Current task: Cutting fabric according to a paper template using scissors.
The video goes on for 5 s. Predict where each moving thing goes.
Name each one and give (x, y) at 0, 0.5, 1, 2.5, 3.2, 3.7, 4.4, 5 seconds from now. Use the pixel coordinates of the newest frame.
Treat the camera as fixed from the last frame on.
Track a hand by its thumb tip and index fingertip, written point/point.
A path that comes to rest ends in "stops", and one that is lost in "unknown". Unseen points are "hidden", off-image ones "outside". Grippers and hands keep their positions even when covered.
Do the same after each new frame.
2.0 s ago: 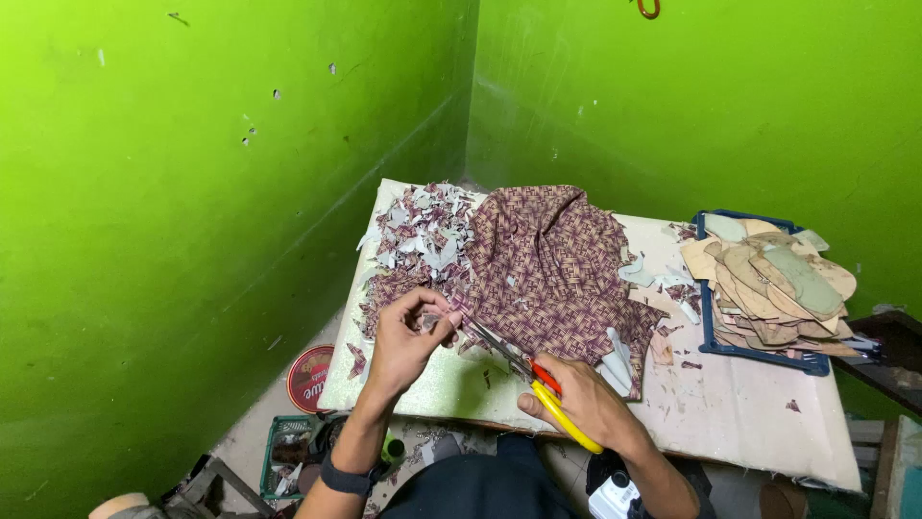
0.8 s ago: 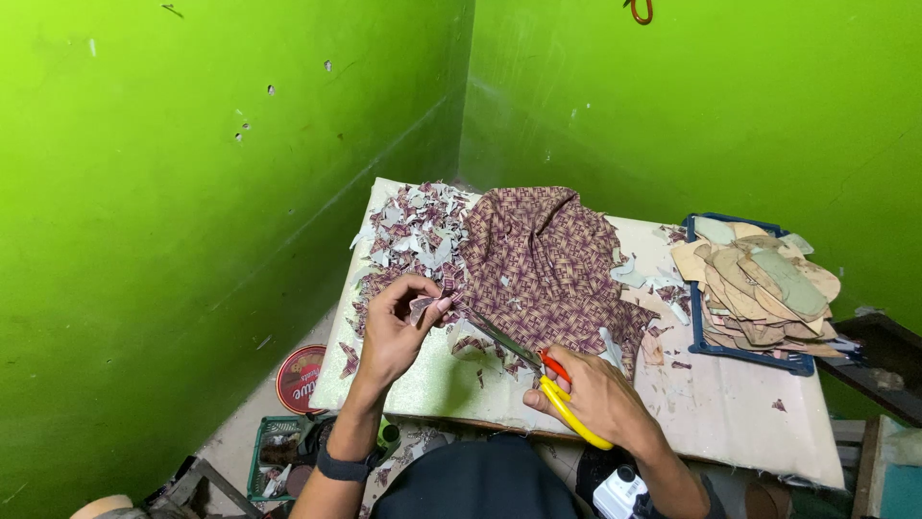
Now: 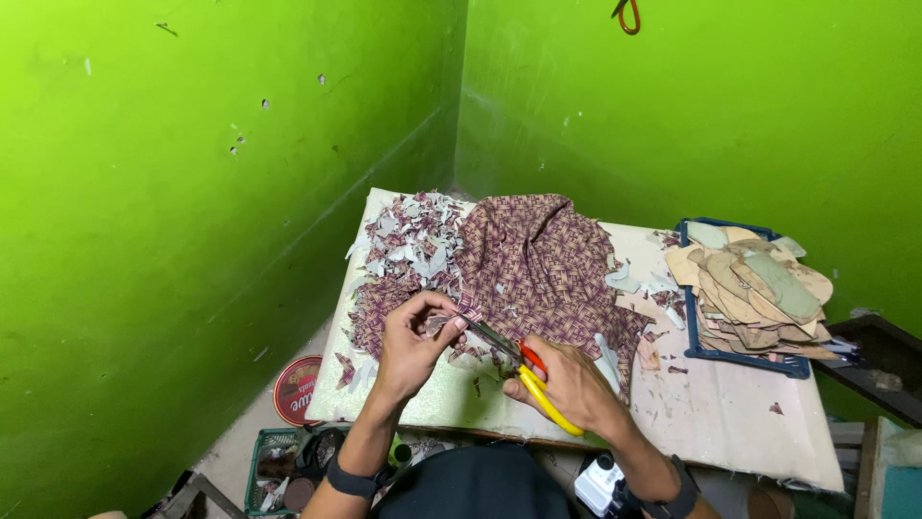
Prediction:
scissors with red and yellow handles: (519, 362) (507, 364) (506, 363) (655, 364) (644, 378) (633, 371) stops
small pink paper template: (460, 319) (462, 319) (465, 312) (580, 322) (558, 351) (501, 372) (382, 441) (399, 297)
small purple patterned fabric cutout: (458, 311) (462, 309) (464, 301) (576, 319) (553, 354) (492, 376) (374, 442) (362, 314)
left hand: (464, 322)/(458, 315) (465, 324)/(461, 319) (466, 318)/(464, 312) (585, 324)/(580, 322) (567, 350)/(563, 355) (505, 372)/(501, 374) (376, 437)/(376, 436) (365, 310)/(360, 313)
right hand: (499, 386)/(533, 369) (478, 385)/(516, 367) (478, 384)/(521, 369) (658, 380)/(673, 374) (632, 379)/(636, 362) (539, 392)/(520, 361) (391, 450)/(395, 438) (388, 304)/(391, 290)

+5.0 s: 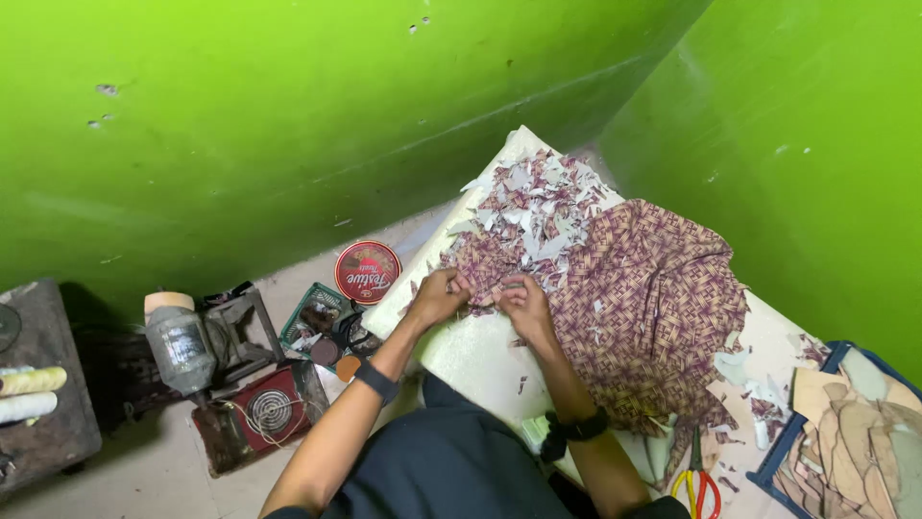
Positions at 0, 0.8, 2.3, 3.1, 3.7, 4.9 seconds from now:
small pink paper template: (507, 294) (458, 317) hidden hidden hidden hidden
large purple patterned fabric: (648, 310) (648, 310) (624, 318) (644, 307) (658, 308) (647, 313)
left hand: (472, 291)/(465, 291) (456, 318)/(457, 322) (645, 426)/(631, 412) (595, 304)/(587, 301) (617, 331)/(612, 361) (657, 352)/(658, 346)
right hand: (494, 296)/(503, 283) (470, 336)/(468, 329) (669, 467)/(659, 471) (714, 446)/(710, 439) (801, 442)/(796, 429) (749, 516)/(739, 501)

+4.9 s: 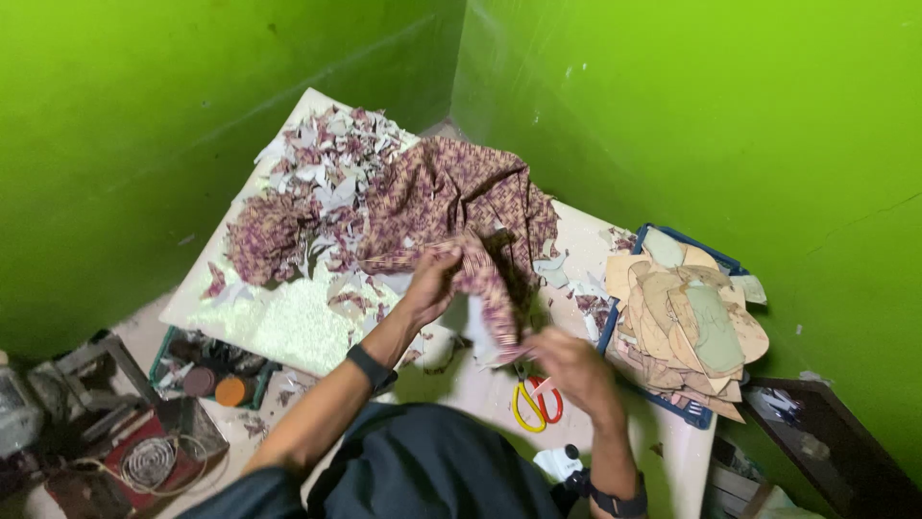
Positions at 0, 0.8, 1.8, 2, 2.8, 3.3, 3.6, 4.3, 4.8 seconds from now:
small pink paper template: hidden (593, 295) (493, 310) (486, 301) (479, 313) (446, 319) (428, 319) (421, 312) (466, 298)
large purple patterned fabric: (461, 223) (473, 231) (489, 230) (485, 224) (472, 230) (452, 235) (440, 225) (459, 234) (500, 221)
left hand: (456, 250)/(460, 245) (470, 282)/(481, 291) (467, 303)/(471, 318) (461, 296)/(462, 311) (454, 308)/(458, 312) (428, 322)/(434, 322) (417, 326)/(423, 325) (409, 320)/(413, 317) (456, 308)/(461, 301)
right hand: (530, 363)/(521, 353) (602, 293)/(601, 273) (497, 307)/(504, 290) (499, 309)/(520, 275) (492, 318)/(486, 306) (456, 330)/(447, 314) (445, 336)/(435, 318) (527, 421)/(542, 401) (538, 394)/(547, 381)

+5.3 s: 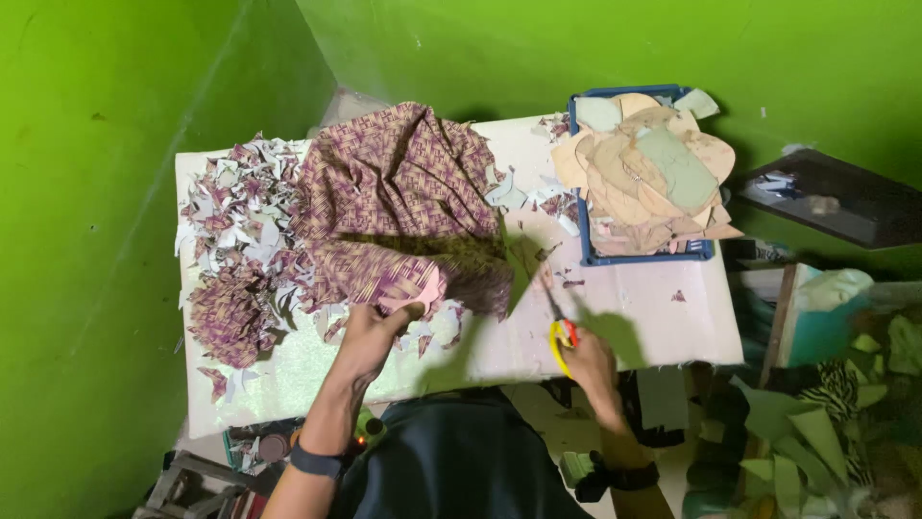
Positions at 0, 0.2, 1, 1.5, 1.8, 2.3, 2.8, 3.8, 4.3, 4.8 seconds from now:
scissors with red and yellow handles: (558, 319) (570, 337) (427, 389) (392, 420) (428, 393) (408, 418) (420, 399) (422, 398) (425, 384) (415, 402)
small pink paper template: (424, 296) (415, 298) (377, 305) (389, 299) (380, 285) (393, 289) (403, 298) (411, 308) stops
large purple patterned fabric: (403, 209) (384, 220) (330, 255) (334, 255) (356, 245) (364, 259) (371, 250) stops
left hand: (419, 310)/(417, 320) (410, 309)/(402, 329) (369, 316)/(376, 310) (378, 314)/(382, 316) (370, 301)/(375, 298) (381, 305)/(386, 300) (393, 317)/(396, 317) (402, 326)/(407, 321) (404, 327)/(408, 334) (399, 320)/(374, 348)
right hand: (552, 342)/(567, 332) (552, 351)/(573, 357) (487, 394)/(427, 388) (450, 424)/(407, 416) (473, 403)/(432, 395) (460, 410)/(406, 422) (454, 404)/(411, 402) (426, 399)/(420, 397) (437, 395)/(424, 389) (421, 415)/(426, 404)

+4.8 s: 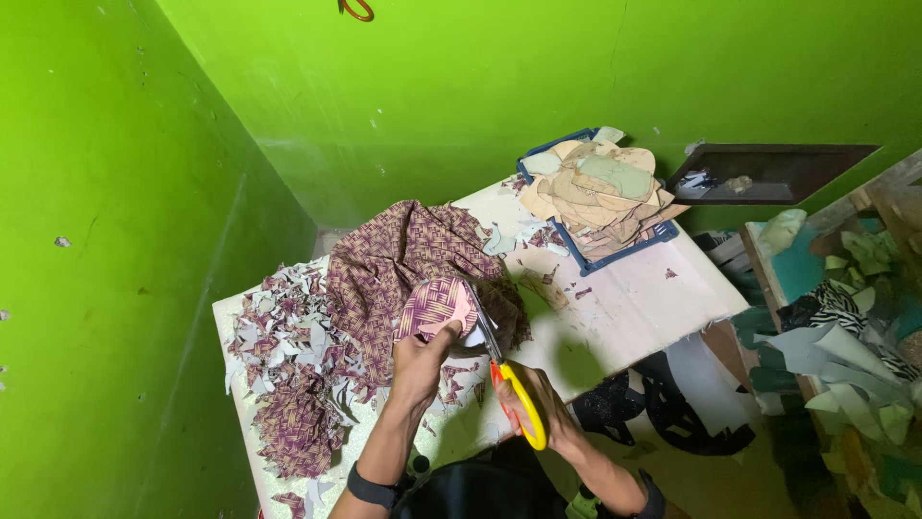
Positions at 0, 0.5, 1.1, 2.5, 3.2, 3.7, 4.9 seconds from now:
scissors with red and yellow handles: (498, 362) (500, 365) (518, 362) (597, 310) (596, 276) (604, 262) (578, 288)
small pink paper template: (458, 308) (460, 312) (455, 323) (522, 324) (538, 308) (549, 302) (551, 276)
large purple patterned fabric: (416, 277) (416, 276) (414, 275) (454, 243) (468, 235) (473, 225) (476, 212)
left hand: (454, 327)/(441, 357) (457, 331)/(456, 344) (450, 337)/(450, 327) (501, 332)/(515, 308) (517, 324)/(524, 297) (534, 311)/(540, 300) (544, 292)/(531, 251)
right hand: (505, 383)/(500, 395) (505, 380)/(507, 401) (537, 380)/(532, 398) (616, 320)/(615, 315) (649, 274)/(601, 279) (635, 268)/(598, 250) (631, 293)/(574, 289)

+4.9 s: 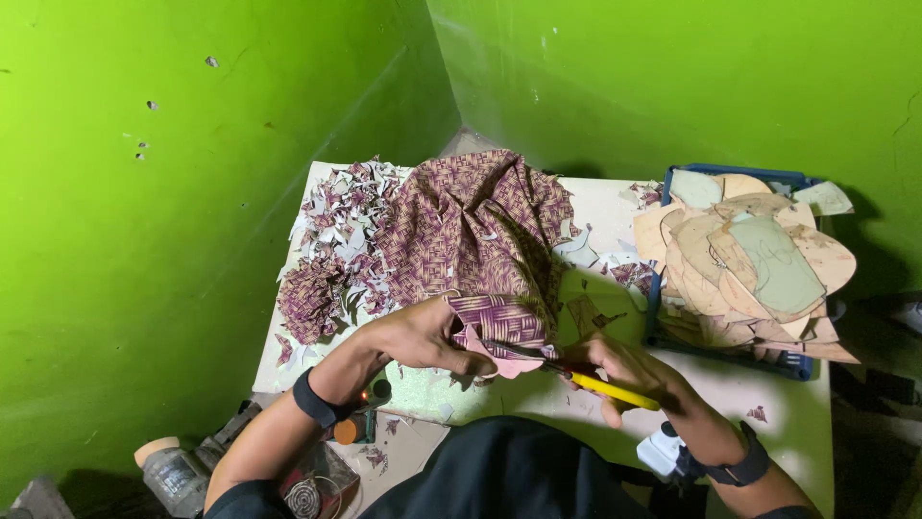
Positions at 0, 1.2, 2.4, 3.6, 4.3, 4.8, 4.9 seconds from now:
scissors with red and yellow handles: (568, 373) (545, 369) (541, 350) (408, 268) (324, 300) (351, 342) (363, 348)
small pink paper template: (501, 362) (519, 347) (495, 366) (323, 303) (291, 321) (316, 344) (326, 346)
large purple patterned fabric: (473, 245) (470, 244) (443, 242) (325, 270) stops
small purple patterned fabric cutout: hidden hidden hidden (318, 307) (290, 330) (314, 349) (327, 351)
left hand: (477, 375)/(507, 320) (507, 364)/(518, 334) (471, 368)/(492, 355) (302, 330)/(276, 267) (283, 329)/(297, 323) (310, 352)/(316, 343) (324, 355)/(331, 349)
right hand: (609, 425)/(571, 367) (574, 411)/(557, 397) (597, 377)/(555, 367) (364, 295)/(379, 285) (299, 312)/(308, 301) (326, 339)/(338, 334) (335, 342)/(347, 339)

